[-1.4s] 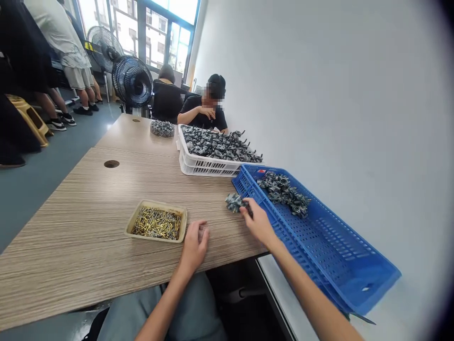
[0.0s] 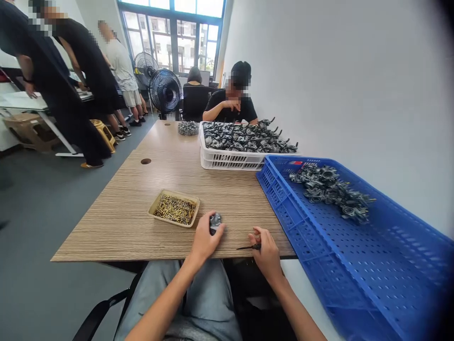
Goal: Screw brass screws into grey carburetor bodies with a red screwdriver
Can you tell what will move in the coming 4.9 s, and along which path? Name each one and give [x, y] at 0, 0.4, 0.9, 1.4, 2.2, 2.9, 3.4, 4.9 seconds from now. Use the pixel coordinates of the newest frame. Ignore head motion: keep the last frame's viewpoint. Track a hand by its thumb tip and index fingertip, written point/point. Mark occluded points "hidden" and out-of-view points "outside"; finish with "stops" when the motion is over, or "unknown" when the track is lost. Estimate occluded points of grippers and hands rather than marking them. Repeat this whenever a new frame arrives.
red-handled screwdriver: [254, 247] [253, 247] [253, 247] [254, 246] [253, 247] [252, 246] [254, 246] [259, 237]
grey carburetor body: [215, 223] [223, 219] [214, 218] [214, 218] [214, 218] [216, 219] stops
left hand: [219, 222]/[217, 212] [224, 216]/[225, 211] [176, 208]/[182, 210] [175, 209]/[181, 209] [186, 204]/[187, 207] [209, 217]/[210, 221] [215, 218]/[213, 218] [220, 225]/[222, 223]
right hand: [251, 235]/[253, 228] [249, 237]/[251, 229] [249, 238]/[251, 230] [249, 238]/[251, 231] [249, 236]/[251, 231] [250, 236]/[252, 230] [249, 235]/[251, 230] [262, 245]/[256, 232]

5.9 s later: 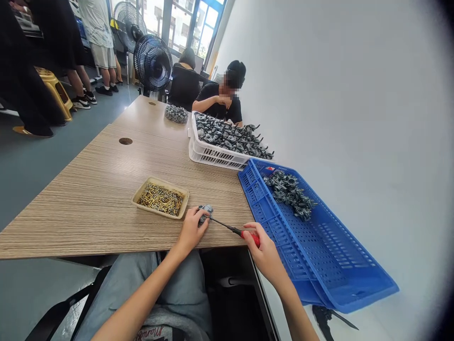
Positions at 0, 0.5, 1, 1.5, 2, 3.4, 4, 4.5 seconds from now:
right hand: [246, 232]/[244, 228] [244, 239]/[246, 233] [245, 237]/[248, 237] [246, 233]/[248, 231] [246, 233]/[245, 230] [245, 230]/[244, 226] [244, 230]/[246, 227] [244, 231]/[246, 231]

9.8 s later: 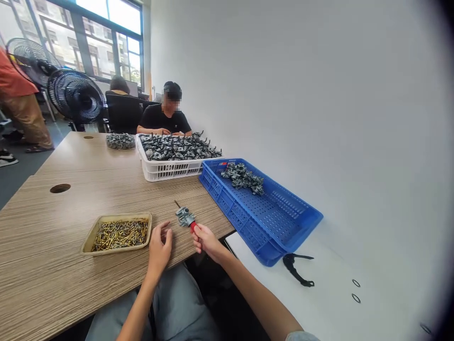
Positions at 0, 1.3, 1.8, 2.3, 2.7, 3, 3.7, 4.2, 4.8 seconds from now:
red-handled screwdriver: [192, 224] outside [366, 279] hidden hidden hidden [242, 174] [192, 217] [194, 232]
grey carburetor body: [185, 217] outside [381, 332] hidden hidden hidden hidden hidden hidden
grey carburetor body: hidden hidden hidden hidden hidden hidden [236, 177] [182, 221] [175, 234]
left hand: [171, 229]/[170, 223] [175, 235]/[180, 234] [176, 235]/[180, 235] [178, 236]/[182, 235] [180, 237]/[184, 234] [181, 237]/[185, 235] [178, 234]/[182, 235] [183, 236]/[167, 220] [182, 238]/[170, 221]
right hand: [194, 224]/[193, 231] [398, 315]/[400, 318] [368, 261]/[371, 267] unknown

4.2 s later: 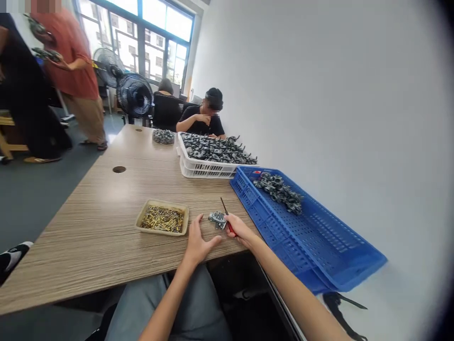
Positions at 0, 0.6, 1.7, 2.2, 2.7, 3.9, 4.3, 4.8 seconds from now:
red-handled screwdriver: [228, 219] [227, 234] [235, 225] [237, 226] [237, 226] [238, 225] [242, 222] [257, 230]
grey carburetor body: [218, 220] [209, 231] [209, 226] [209, 226] [209, 226] [210, 225] [212, 226] [214, 228]
left hand: [218, 235]/[205, 215] [215, 237]/[207, 217] [167, 213]/[168, 215] outside unknown
right hand: [223, 216]/[225, 220] [221, 226]/[219, 232] [236, 225]/[231, 226] [236, 224]/[230, 225] [237, 223]/[232, 226] [237, 229]/[231, 224] [242, 227]/[235, 219] [261, 232]/[254, 223]

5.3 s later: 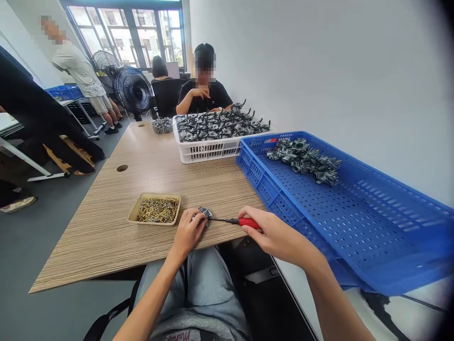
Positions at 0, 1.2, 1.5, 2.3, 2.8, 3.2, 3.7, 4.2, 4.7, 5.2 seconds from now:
red-handled screwdriver: [237, 222] [224, 224] [223, 225] [224, 219] stops
left hand: [204, 220]/[207, 218] [203, 219]/[206, 210] stops
right hand: [246, 225]/[240, 224] [233, 231]/[232, 226] [231, 233]/[232, 228] [232, 225]/[238, 223] [233, 226]/[233, 219] [231, 230]/[231, 225] [232, 227]/[234, 222] stops

